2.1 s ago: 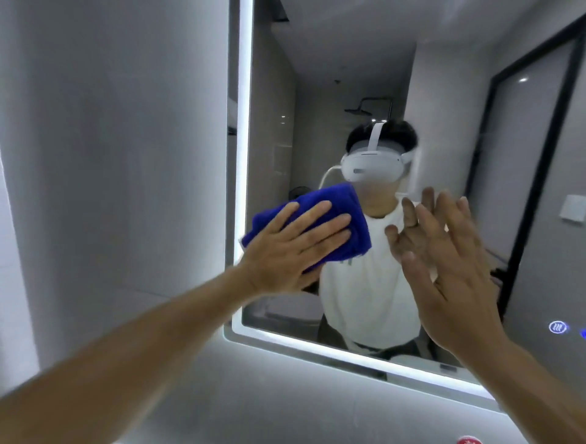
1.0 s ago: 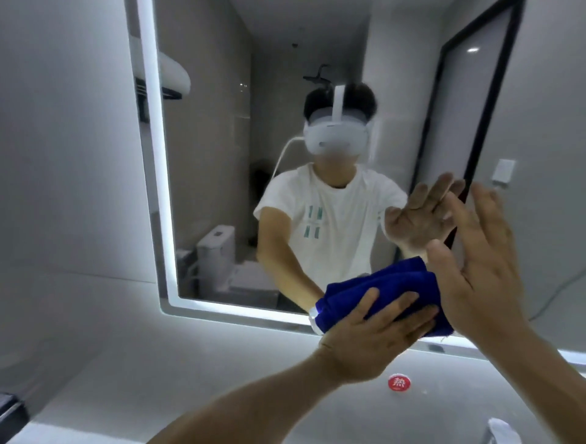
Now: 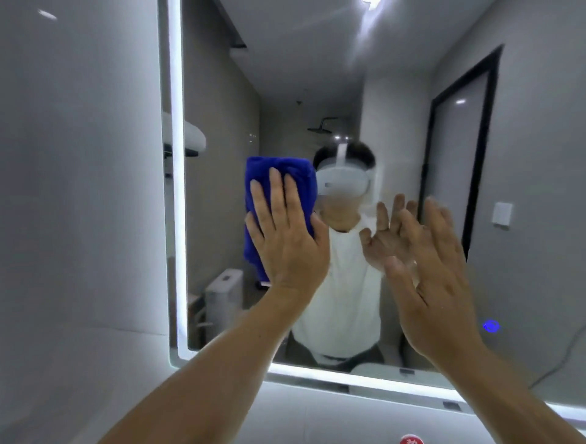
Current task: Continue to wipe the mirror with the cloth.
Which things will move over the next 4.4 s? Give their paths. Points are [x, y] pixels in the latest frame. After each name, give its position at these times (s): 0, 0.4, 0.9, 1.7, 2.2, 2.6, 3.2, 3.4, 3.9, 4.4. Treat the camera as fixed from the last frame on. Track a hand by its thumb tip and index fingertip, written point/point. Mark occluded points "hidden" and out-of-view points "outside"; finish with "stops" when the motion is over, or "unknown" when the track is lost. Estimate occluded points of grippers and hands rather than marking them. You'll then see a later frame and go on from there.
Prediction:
folded blue cloth: [280, 212] [361, 191] [184, 133] [310, 79] [213, 39] [409, 103] [189, 21] [188, 13] outside outside
left hand: [312, 216]/[283, 179] [365, 224]/[392, 189] [197, 121]/[157, 88] [332, 109]/[339, 54] [231, 19]/outside [433, 140]/[459, 96] [213, 9]/outside outside [540, 7]/outside outside
right hand: [395, 256]/[406, 204] [454, 222]/[467, 179] [399, 211]/[413, 161] [504, 205]/[518, 154] [459, 208]/[477, 151] [522, 169]/[529, 119] [485, 64]/[506, 0] [490, 37]/outside outside outside

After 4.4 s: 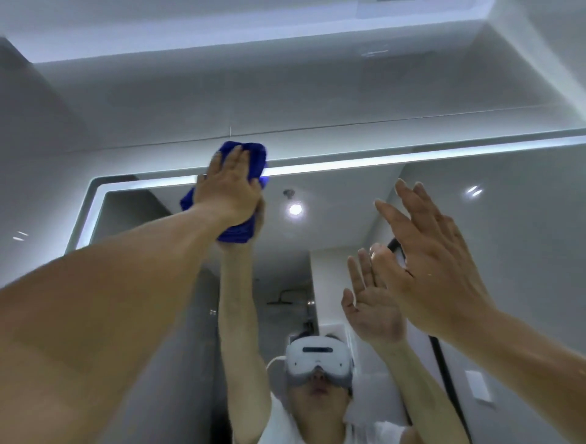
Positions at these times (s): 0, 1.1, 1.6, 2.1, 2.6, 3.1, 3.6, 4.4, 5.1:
folded blue cloth: [231, 190] [111, 206] [71, 263] outside [42, 348] outside outside outside outside
left hand: [255, 177]/[243, 150] [124, 190]/[114, 164] [94, 248]/[79, 218] outside [68, 344]/[61, 301] outside outside outside outside
right hand: [376, 246]/[372, 193] [265, 280]/[280, 237] [146, 287]/[171, 233] [92, 389]/[136, 316] [86, 420]/[121, 333] outside/[100, 419] outside/[153, 438] outside outside/[398, 397]

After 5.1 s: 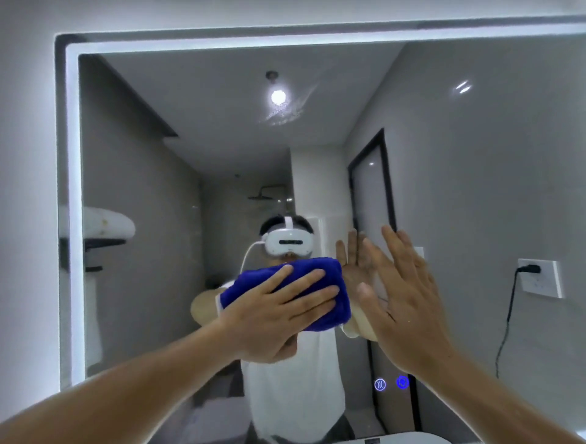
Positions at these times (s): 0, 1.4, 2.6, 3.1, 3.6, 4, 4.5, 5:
folded blue cloth: [287, 297] [307, 76] [352, 243] [324, 68] [375, 203] [320, 96] [308, 260] [203, 129]
left hand: [296, 328]/[325, 294] [334, 73]/[334, 31] [359, 270]/[387, 244] [357, 60]/[350, 23] [378, 236]/[409, 212] [350, 105]/[342, 59] [317, 295]/[346, 265] [223, 139]/[223, 97]
right hand: [364, 282]/[365, 233] [364, 181]/[366, 139] [432, 203]/[432, 160] [486, 188]/[480, 148] [484, 197]/[474, 160] [485, 199]/[478, 159] [411, 243]/[405, 205] [314, 240]/[316, 194]

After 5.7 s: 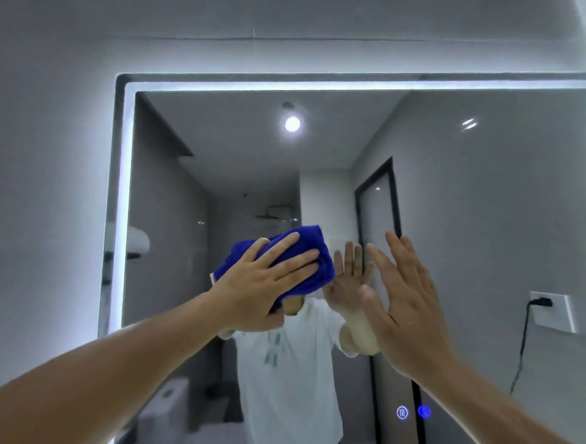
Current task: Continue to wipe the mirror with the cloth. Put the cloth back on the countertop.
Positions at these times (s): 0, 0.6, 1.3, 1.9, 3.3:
folded blue cloth: [277, 265] outside outside outside hidden
left hand: [285, 305]/[312, 264] outside outside unknown
right hand: [368, 285]/[369, 237] [289, 410]/[305, 331] outside outside unknown

